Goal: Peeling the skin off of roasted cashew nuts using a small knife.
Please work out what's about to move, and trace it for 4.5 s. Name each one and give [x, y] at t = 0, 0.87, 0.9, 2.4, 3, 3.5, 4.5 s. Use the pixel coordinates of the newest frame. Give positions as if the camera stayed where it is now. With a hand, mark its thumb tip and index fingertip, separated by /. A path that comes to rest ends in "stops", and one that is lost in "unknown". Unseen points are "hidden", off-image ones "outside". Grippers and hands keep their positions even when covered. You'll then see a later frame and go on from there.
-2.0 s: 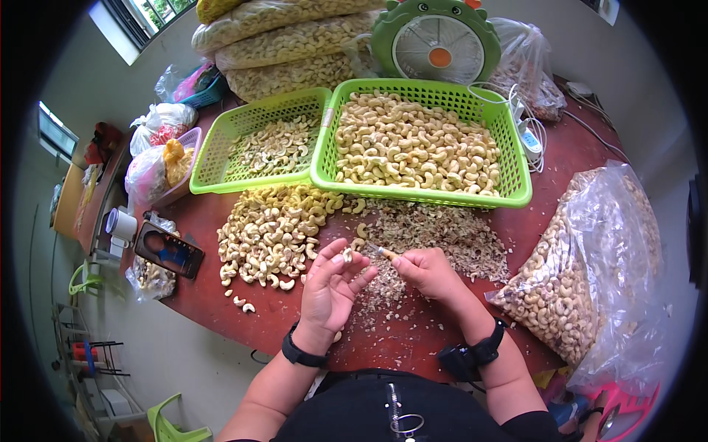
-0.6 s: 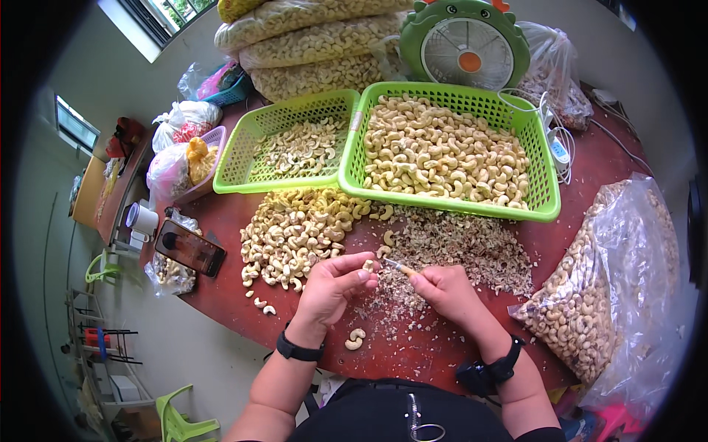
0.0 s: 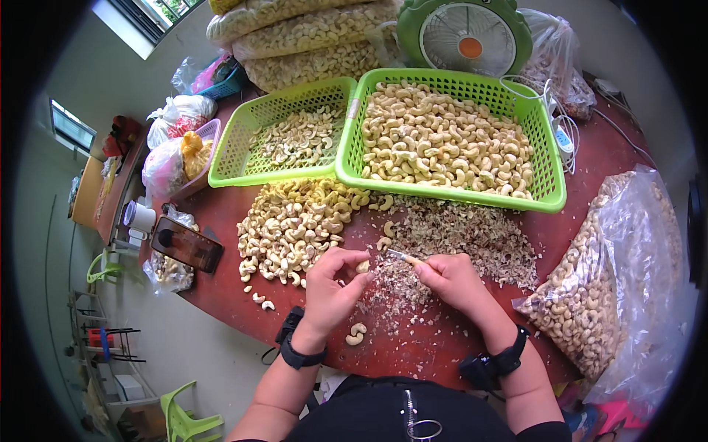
small wooden-handled knife: [407, 259] [421, 243] [423, 243] [427, 242] [420, 242] [423, 242] [403, 266]
cashew nut: [388, 229] [388, 229] [388, 229] [374, 230] [362, 236] hidden hidden
cashew nut: [387, 203] [387, 203] [387, 203] [387, 203] [387, 203] [382, 222] [371, 262]
left hand: [369, 278]/[367, 259] [377, 252]/[379, 245] [377, 253]/[379, 245] [373, 230]/[379, 219] [357, 228]/[369, 212] [389, 206]/[377, 205] [363, 272]/[364, 259]
right hand: [419, 269]/[429, 278] [431, 255]/[442, 266] [431, 255]/[443, 266] [435, 253]/[446, 265] [432, 255]/[443, 267] [432, 254]/[442, 265] [413, 276]/[426, 287]

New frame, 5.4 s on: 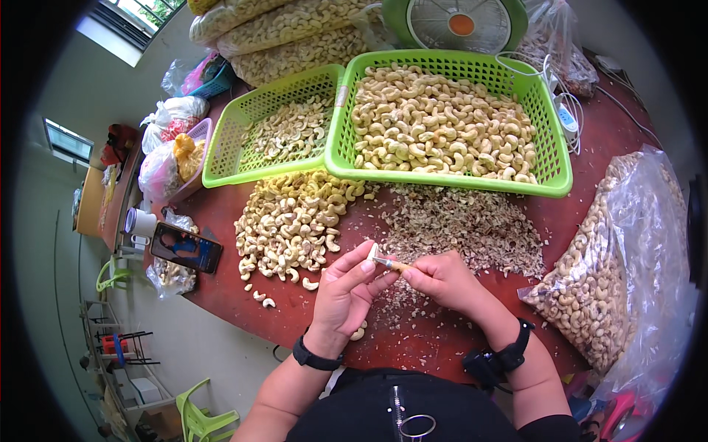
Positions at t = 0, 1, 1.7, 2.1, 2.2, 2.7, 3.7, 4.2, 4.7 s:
small wooden-handled knife: [395, 265] [393, 269] [395, 266] [410, 248] [412, 243] [414, 241] [399, 263] [406, 256] [408, 252]
cashew nut: [372, 253] [368, 256] [371, 264] [358, 263] [358, 269] hidden hidden hidden hidden
cashew nut: hidden hidden hidden hidden hidden [344, 272] [365, 257] [353, 247] hidden
left hand: [369, 266]/[372, 245] [366, 268]/[367, 248] [369, 273]/[368, 257] [365, 271]/[355, 248] [355, 277]/[355, 266] [351, 273]/[346, 264] [357, 261]/[357, 255] [356, 258]/[344, 238] [352, 82]/[350, 79]
right hand: [406, 274]/[422, 285] [399, 278]/[415, 289] [401, 274]/[419, 288] [420, 258]/[433, 271] [422, 255]/[435, 268] [425, 254]/[441, 265] [409, 273]/[426, 283] [416, 268]/[430, 276] [417, 263]/[429, 272]

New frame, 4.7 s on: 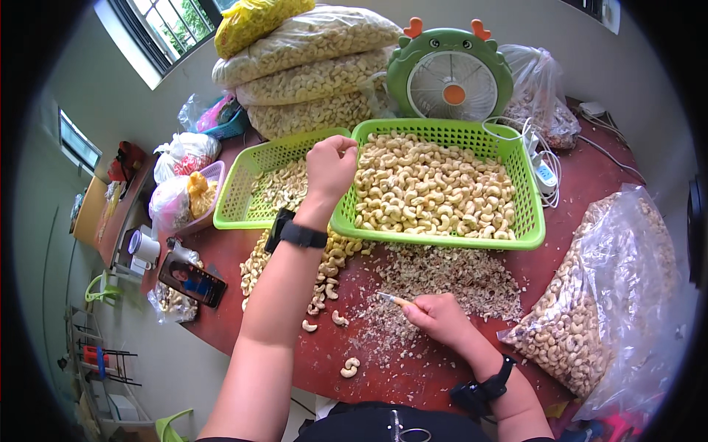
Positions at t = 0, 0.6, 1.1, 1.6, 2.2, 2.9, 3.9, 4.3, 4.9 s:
small wooden-handled knife: [398, 301] [399, 302] [402, 294] [395, 309] [390, 311] [391, 301] [375, 312] [387, 309] [392, 312]
cashew nut: hidden hidden [351, 196] [363, 297] [365, 301] [380, 185] hidden hidden hidden
cashew nut: hidden hidden hidden hidden hidden hidden hidden [474, 162] [370, 299]
left hand: [358, 150]/[356, 147] [370, 161]/[373, 155] [347, 200]/[351, 188] [363, 304]/[362, 290] [368, 305]/[364, 295] [383, 195]/[380, 186] [492, 183]/[484, 179] [468, 168]/[468, 156] [369, 315]/[376, 286]
right hand: [406, 310]/[417, 318] [406, 310]/[415, 317] [410, 304]/[422, 313] [401, 316]/[414, 326] [397, 318]/[411, 328] [401, 311]/[412, 317] [383, 319]/[393, 323] [391, 316]/[401, 320] [401, 319]/[413, 326]

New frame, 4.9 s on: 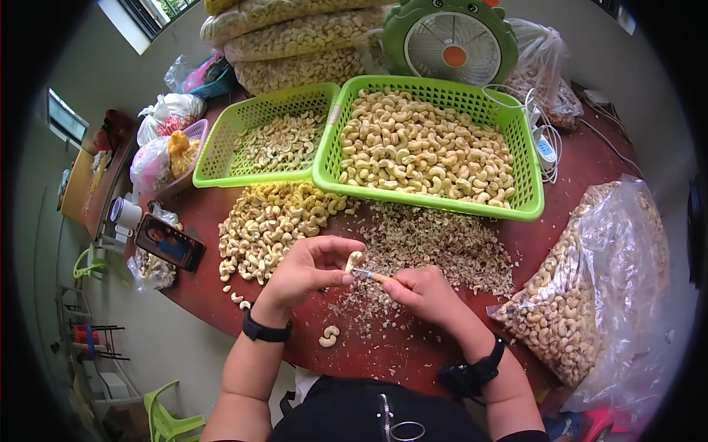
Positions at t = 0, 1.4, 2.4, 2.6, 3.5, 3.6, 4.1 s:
left hand: [350, 280]/[360, 248] [361, 279]/[361, 267] [465, 128]/[422, 106] [512, 128]/[483, 113] [512, 154]/[498, 130] [524, 170]/[514, 148] [485, 185]/[477, 171]
right hand: [386, 286]/[398, 294] [389, 282]/[403, 293] [374, 281]/[387, 289] [379, 276]/[392, 287] stops

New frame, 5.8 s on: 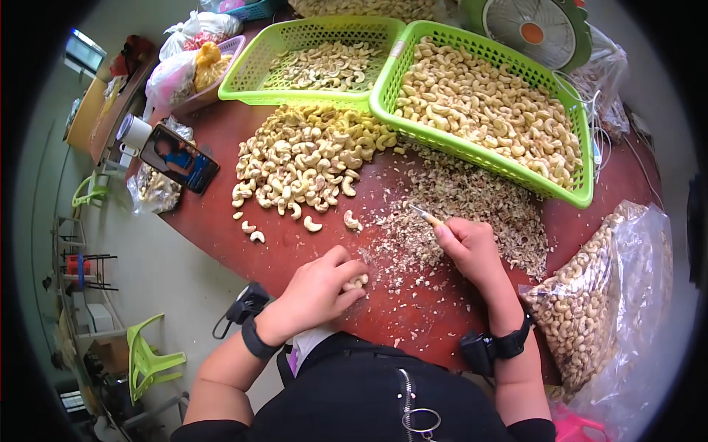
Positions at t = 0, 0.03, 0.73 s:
small wooden-handled knife: [430, 219] [429, 220] [406, 238]
small bunch of cashews: [356, 283] [356, 279] [378, 230]
left hand: [361, 289]/[360, 270] [363, 282]/[362, 266] [375, 238]/[386, 214]
right hand: [437, 230]/[448, 244] [437, 231]/[447, 245] [417, 249]/[427, 261]

